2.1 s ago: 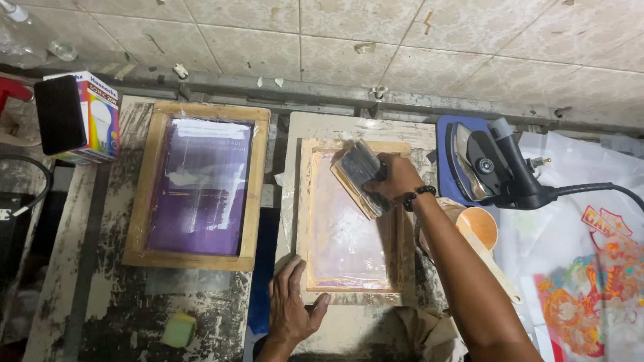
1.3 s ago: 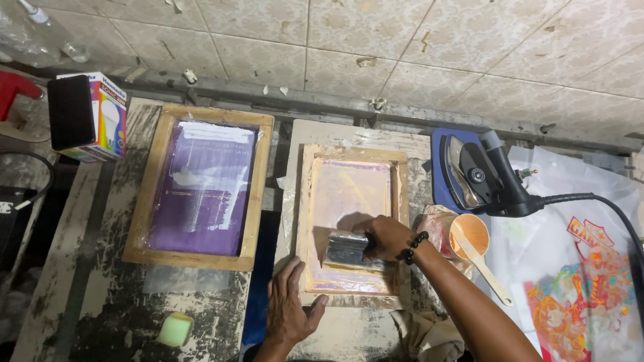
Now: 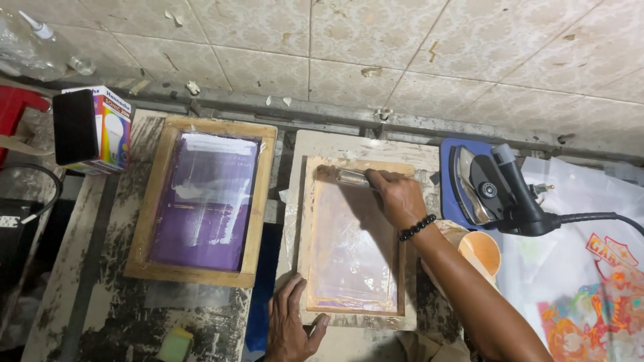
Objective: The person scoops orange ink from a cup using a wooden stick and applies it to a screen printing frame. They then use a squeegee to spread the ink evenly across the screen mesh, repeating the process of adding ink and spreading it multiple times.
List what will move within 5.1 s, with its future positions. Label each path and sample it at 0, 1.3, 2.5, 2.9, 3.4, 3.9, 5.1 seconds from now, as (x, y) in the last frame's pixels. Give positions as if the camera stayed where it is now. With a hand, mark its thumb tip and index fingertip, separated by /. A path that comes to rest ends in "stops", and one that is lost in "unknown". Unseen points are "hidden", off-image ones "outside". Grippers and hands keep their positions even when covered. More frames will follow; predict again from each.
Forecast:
dark metal-handled squeegee: (352, 178) (364, 283) (346, 270) (349, 279) (346, 304) (351, 273) (355, 262)
flat wooden stick: (479, 263) (479, 263) (527, 296) (530, 294) (543, 292) (449, 321) (434, 323)
left hand: (325, 315)/(304, 280) (357, 297)/(367, 299) (328, 270)/(331, 256) (330, 279)/(333, 261) (331, 293)/(325, 270) (335, 257)/(327, 238) (342, 242)/(335, 227)
right hand: (378, 177)/(368, 177) (362, 310)/(366, 312) (571, 339)/(561, 330) (566, 331)/(561, 330) (577, 348)/(557, 341) outside/(476, 346) (478, 353)/(458, 322)

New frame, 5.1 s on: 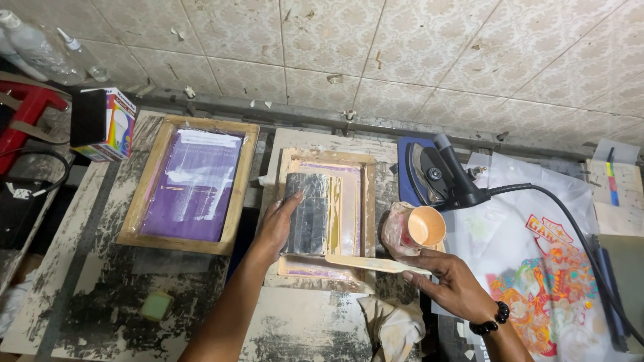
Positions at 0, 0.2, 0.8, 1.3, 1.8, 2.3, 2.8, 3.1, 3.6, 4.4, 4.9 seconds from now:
dark metal-handled squeegee: (312, 215) (312, 215) (314, 217) (311, 221) (306, 231) (302, 246) (287, 253) stops
flat wooden stick: (377, 264) (377, 265) (375, 261) (374, 251) (372, 231) (368, 207) (346, 202) (335, 208) (338, 204) (348, 221) (362, 232)
left hand: (298, 192)/(298, 191) (299, 192)/(300, 191) (299, 194)/(302, 191) (295, 198)/(298, 195) (288, 210)/(294, 204) (278, 224)/(289, 229) (267, 234)/(275, 227) (266, 233)/(274, 228) (273, 233)/(276, 230) (276, 234)/(279, 231) (264, 243)/(276, 233)
right hand: (405, 275)/(393, 257) (404, 276)/(394, 260) (403, 272)/(394, 255) (399, 261)/(392, 247) (399, 243)/(393, 228) (387, 222)/(387, 214) (371, 222)/(363, 209) (352, 230)/(351, 212) (355, 248)/(350, 217) (350, 260)/(346, 246) (381, 256)/(375, 242)

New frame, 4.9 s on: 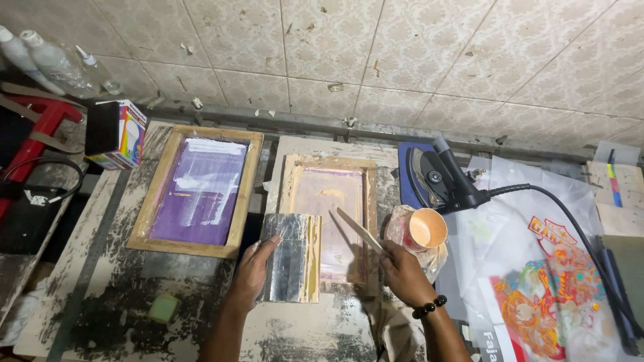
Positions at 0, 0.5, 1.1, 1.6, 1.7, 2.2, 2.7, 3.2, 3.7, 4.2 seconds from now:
dark metal-handled squeegee: (292, 257) (283, 254) (281, 246) (294, 235) (304, 232) (319, 239) (326, 246) (325, 245) (319, 242) (317, 240)
flat wooden stick: (363, 233) (325, 216) (321, 217) (358, 243) (382, 234) (422, 265) (409, 220) (400, 215) (397, 221) (396, 235)
left hand: (268, 244)/(279, 235) (264, 237)/(271, 231) (264, 227)/(272, 225) (290, 233)/(290, 230) (304, 244)/(297, 232) (289, 238)/(313, 248) (312, 251)/(318, 252) (318, 250)/(317, 251) (305, 243)/(310, 246) (306, 241)/(312, 242)
right hand: (382, 257)/(376, 243) (347, 236)/(339, 221) (337, 269)/(334, 230) (390, 276)/(376, 259) (412, 271)/(403, 253) (450, 279)/(431, 266) (445, 242)/(433, 230) (435, 230)/(421, 219) (430, 235)/(417, 228) (432, 251)/(417, 242)

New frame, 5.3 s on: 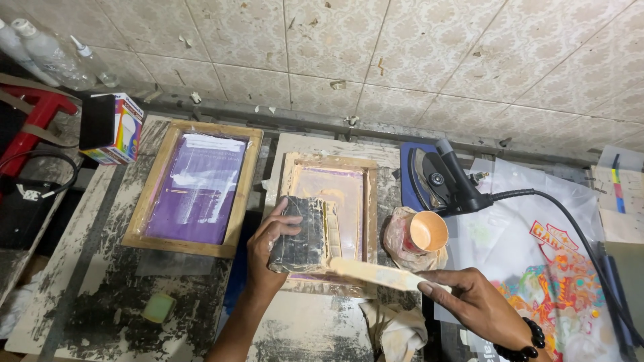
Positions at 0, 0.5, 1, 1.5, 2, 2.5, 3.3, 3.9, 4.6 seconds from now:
dark metal-handled squeegee: (304, 235) (283, 232) (275, 232) (276, 232) (276, 231) (275, 233) (274, 229) (286, 233) (296, 250)
flat wooden stick: (382, 276) (386, 232) (353, 209) (348, 216) (348, 236) (344, 234) (330, 238) (385, 231) (432, 246)
left hand: (299, 235)/(298, 235) (275, 233)/(276, 236) (258, 232)/(268, 238) (258, 231)/(268, 235) (249, 229)/(266, 235) (261, 231)/(266, 235) (265, 225)/(265, 226) (294, 237)/(282, 231) (287, 249)/(280, 258)
right hand: (423, 288)/(404, 278) (415, 257)/(405, 248) (362, 241)/(363, 217) (347, 255)/(351, 233) (351, 281)/(353, 250) (365, 262)/(362, 246) (349, 273)/(342, 250) (397, 269)/(392, 252) (434, 264)/(445, 240)

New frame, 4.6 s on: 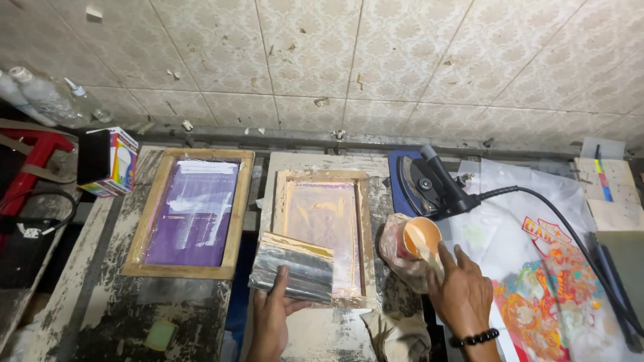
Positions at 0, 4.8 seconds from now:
dark metal-handled squeegee: (293, 267) (321, 242)
left hand: (283, 267)/(278, 278) outside/(410, 348)
right hand: (428, 270)/(437, 244) (335, 252)/(333, 245)

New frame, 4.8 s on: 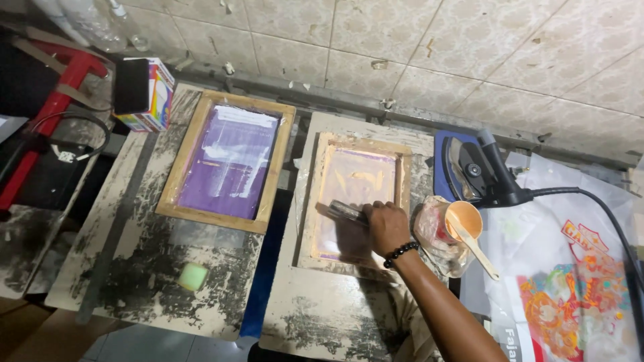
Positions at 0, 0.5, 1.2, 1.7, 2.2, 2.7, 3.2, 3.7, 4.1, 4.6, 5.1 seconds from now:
dark metal-handled squeegee: (356, 215) (400, 174) (407, 178) (362, 213) (389, 186) (393, 178) (359, 178) (349, 187) (358, 181) (360, 174) (350, 207)
right hand: (369, 227)/(368, 220) (386, 194)/(402, 188) (397, 186)/(405, 191) (372, 222)/(370, 222) (387, 204)/(394, 199) (395, 178)/(394, 183) (362, 178)/(364, 181) (359, 193)/(348, 177) (367, 188)/(355, 172) (371, 175)/(360, 166) (355, 200)/(351, 200)

